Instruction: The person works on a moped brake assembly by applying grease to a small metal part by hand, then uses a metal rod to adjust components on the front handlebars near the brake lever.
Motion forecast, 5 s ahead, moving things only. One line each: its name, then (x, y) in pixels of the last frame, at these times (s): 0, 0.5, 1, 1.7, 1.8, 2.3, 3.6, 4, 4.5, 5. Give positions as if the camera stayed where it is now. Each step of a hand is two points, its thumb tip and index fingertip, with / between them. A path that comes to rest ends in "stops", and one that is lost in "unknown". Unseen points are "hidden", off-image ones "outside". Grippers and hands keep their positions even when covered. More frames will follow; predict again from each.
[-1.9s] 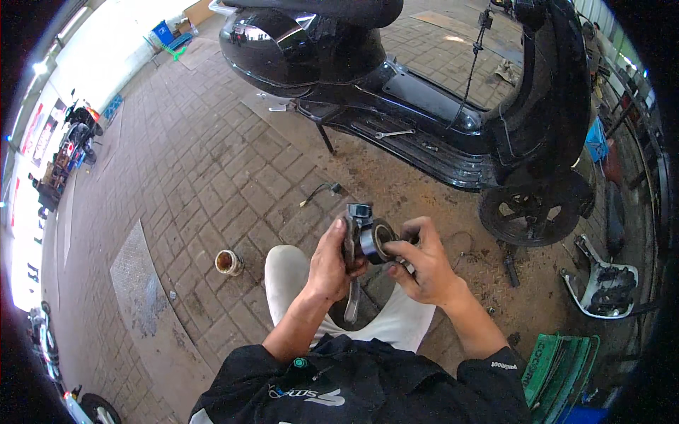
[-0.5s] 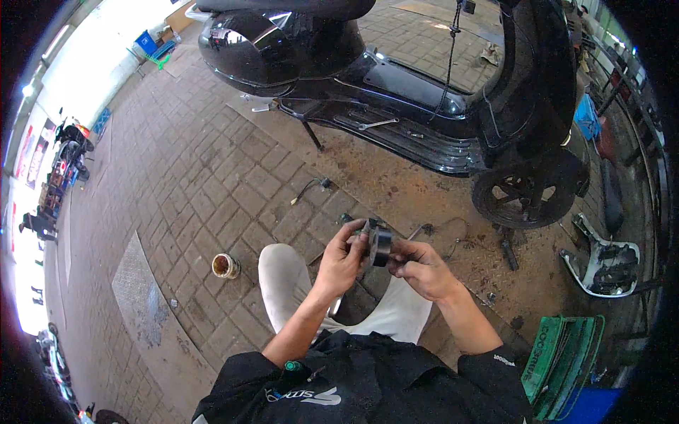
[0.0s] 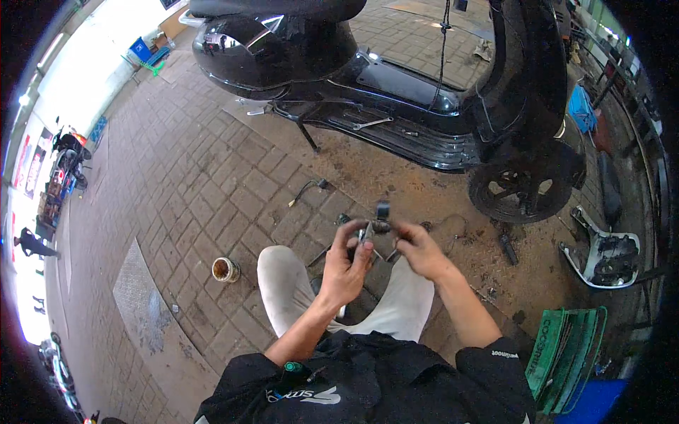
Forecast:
silver brake lever: (355, 260) (372, 256) (357, 267) (359, 275) (357, 276) (320, 240) (291, 242) (302, 226) (337, 72) hidden
roll of black tape: (382, 213) (410, 213) (387, 244) (363, 242) (360, 240) (393, 248) (369, 106) (370, 112) (370, 112) hidden
small metal pivot bolt: (411, 134) (411, 134) (411, 134) (411, 134) (411, 134) (411, 134) hidden (421, 135) (417, 185) hidden
left hand: (369, 243)/(366, 227) (378, 253)/(373, 237) (364, 232)/(368, 233) (344, 225)/(354, 225) (344, 219)/(354, 222) (299, 194)/(313, 197) (271, 217)/(282, 215) (284, 211)/(282, 204) (343, 76)/(334, 59) unknown
right hand: (398, 246)/(387, 231) (419, 241)/(409, 225) (371, 262)/(386, 239) (356, 250)/(364, 226) (356, 246)/(363, 227) (387, 252)/(386, 242) (379, 115)/(382, 104) (423, 135)/(425, 131) (409, 202)/(417, 199) unknown

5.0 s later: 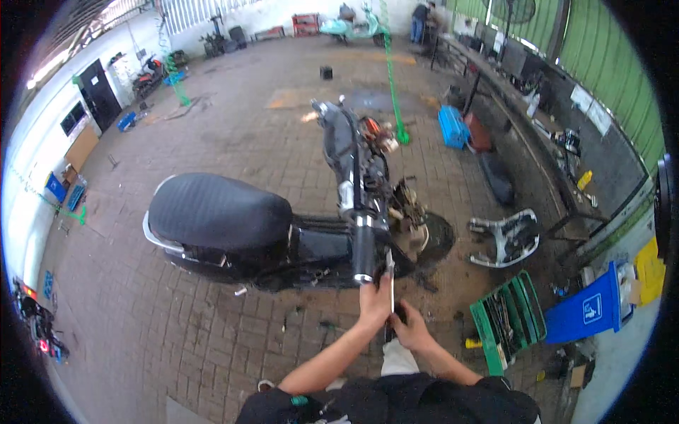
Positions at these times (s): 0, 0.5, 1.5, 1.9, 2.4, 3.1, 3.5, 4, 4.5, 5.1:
silver brake lever: (392, 284) (405, 235) (394, 237) (391, 243) (385, 248) (393, 235) (394, 236) stops
left hand: (384, 277)/(382, 268) (401, 233)/(398, 229) (384, 234)/(401, 233) (378, 227)/(397, 232) (380, 239)/(399, 241) (384, 226)/(398, 236) (387, 227)/(403, 240) (390, 238)/(410, 241) (391, 234)/(413, 239) (389, 234)/(409, 243)
right hand: (390, 314)/(389, 307) (415, 264)/(416, 249) (403, 274)/(399, 235) (409, 281)/(397, 242) (422, 218)/(413, 209) (382, 161)/(377, 158) (375, 171)/(369, 167) (372, 168)/(367, 165) (375, 164)/(369, 163) (377, 170)/(372, 165)

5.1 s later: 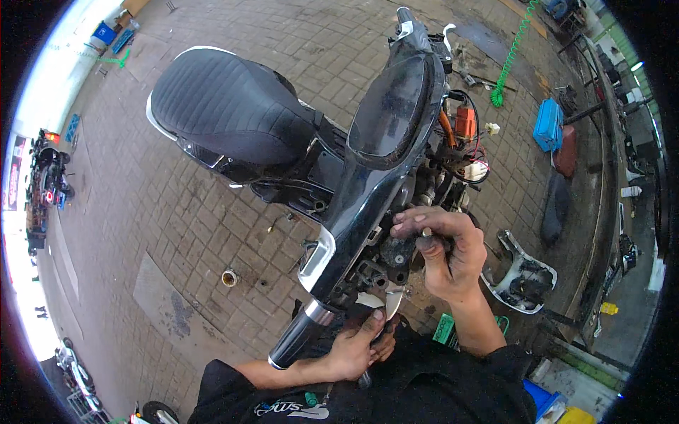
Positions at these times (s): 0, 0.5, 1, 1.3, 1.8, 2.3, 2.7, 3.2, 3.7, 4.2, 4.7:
silver brake lever: (386, 319) (387, 317) (389, 315) (375, 312) (391, 315) (389, 314) (394, 314) (416, 314) (415, 323) (404, 317) (389, 319)
small metal pivot bolt: (426, 233) (420, 230) (417, 207) (419, 204) (417, 199) (435, 195) hidden hidden hidden hidden hidden
left hand: (377, 309)/(393, 330) (381, 305)/(394, 327) (379, 311)/(403, 323) (368, 310)/(386, 326) (376, 318)/(402, 326) (376, 312)/(391, 329) (385, 312)/(391, 331) (404, 329)/(415, 314) (406, 337)/(424, 330) (402, 308)/(405, 327) (382, 314)/(388, 329)
right hand: (420, 237)/(419, 221) (409, 229)/(414, 218) (412, 211)/(413, 200) (414, 210)/(416, 197) (413, 207)/(414, 193) (431, 202)/(429, 186) (458, 244)/(465, 219) (409, 268)/(428, 207) (419, 266)/(429, 213) (438, 272)/(468, 228) (456, 270)/(466, 244)

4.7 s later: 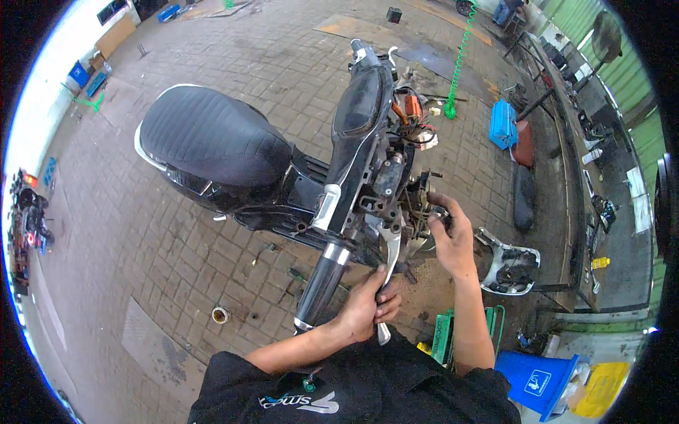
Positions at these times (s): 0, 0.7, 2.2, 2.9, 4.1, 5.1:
small metal pivot bolt: hidden hidden (379, 184) (383, 201) (403, 215) (408, 215)
left hand: (382, 267)/(390, 280) (372, 260)/(376, 277) (362, 279)/(374, 302) (366, 277)/(376, 305) (375, 279)/(389, 301) (385, 269)/(401, 299)
right hand: (433, 220)/(435, 199) (430, 224)/(425, 202) (396, 181)/(397, 174) (402, 199)/(399, 193) (417, 222)/(410, 205) (422, 215)/(410, 205)

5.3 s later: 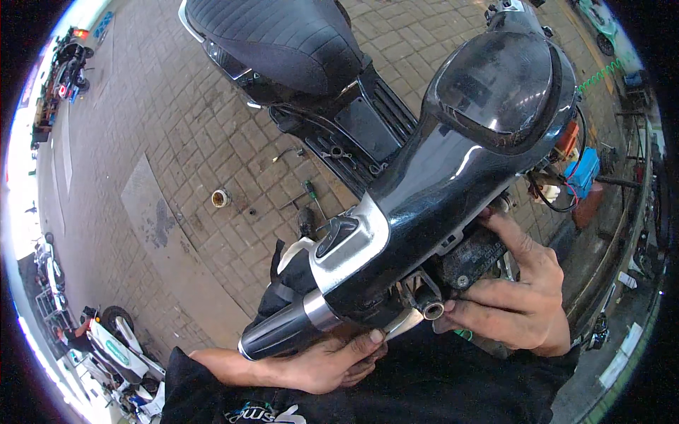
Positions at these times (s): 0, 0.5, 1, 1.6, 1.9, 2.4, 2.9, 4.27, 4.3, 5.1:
silver brake lever: (394, 330) (393, 331) (397, 326) (406, 327) (401, 328) (409, 325) (414, 328) (350, 314) stops
metal T-handle wrench: hidden hidden hidden hidden hidden hidden hidden (361, 356) (361, 356) (363, 241)
left hand: (375, 329)/(367, 364) (376, 330)/(369, 365) (378, 326)/(370, 360) (394, 332)/(387, 362) (388, 334)/(381, 364) (390, 327)/(386, 355) (395, 335)/(407, 345) (338, 309)/(372, 317) (328, 310)/(368, 312) (301, 232)/(302, 230)
right hand: (463, 311)/(465, 299) (460, 307)/(475, 307) (468, 301)/(515, 161) (466, 308)/(505, 168) (462, 308)/(515, 166) (469, 297)/(451, 268) (477, 302)/(460, 264) (392, 333)/(388, 327) (381, 330)/(379, 324) (359, 243)/(362, 240)

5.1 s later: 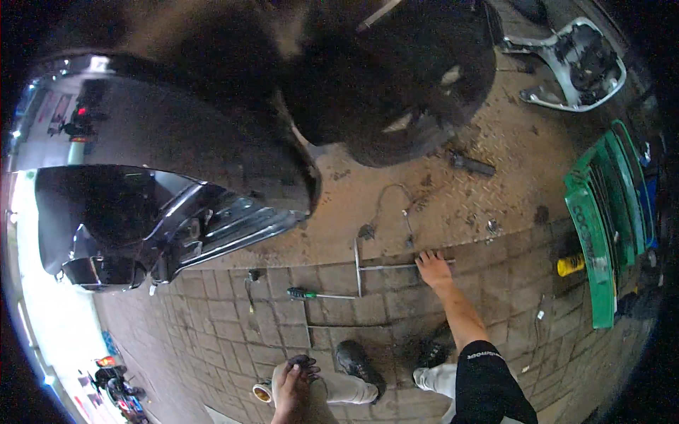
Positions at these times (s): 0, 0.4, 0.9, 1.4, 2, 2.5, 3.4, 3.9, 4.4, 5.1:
metal T-handle wrench: (390, 266) outside hidden hidden hidden hidden hidden hidden hidden hidden
left hand: (291, 367)/(299, 360) outside unknown
right hand: (419, 266)/(418, 258) (472, 354)/(485, 340) unknown

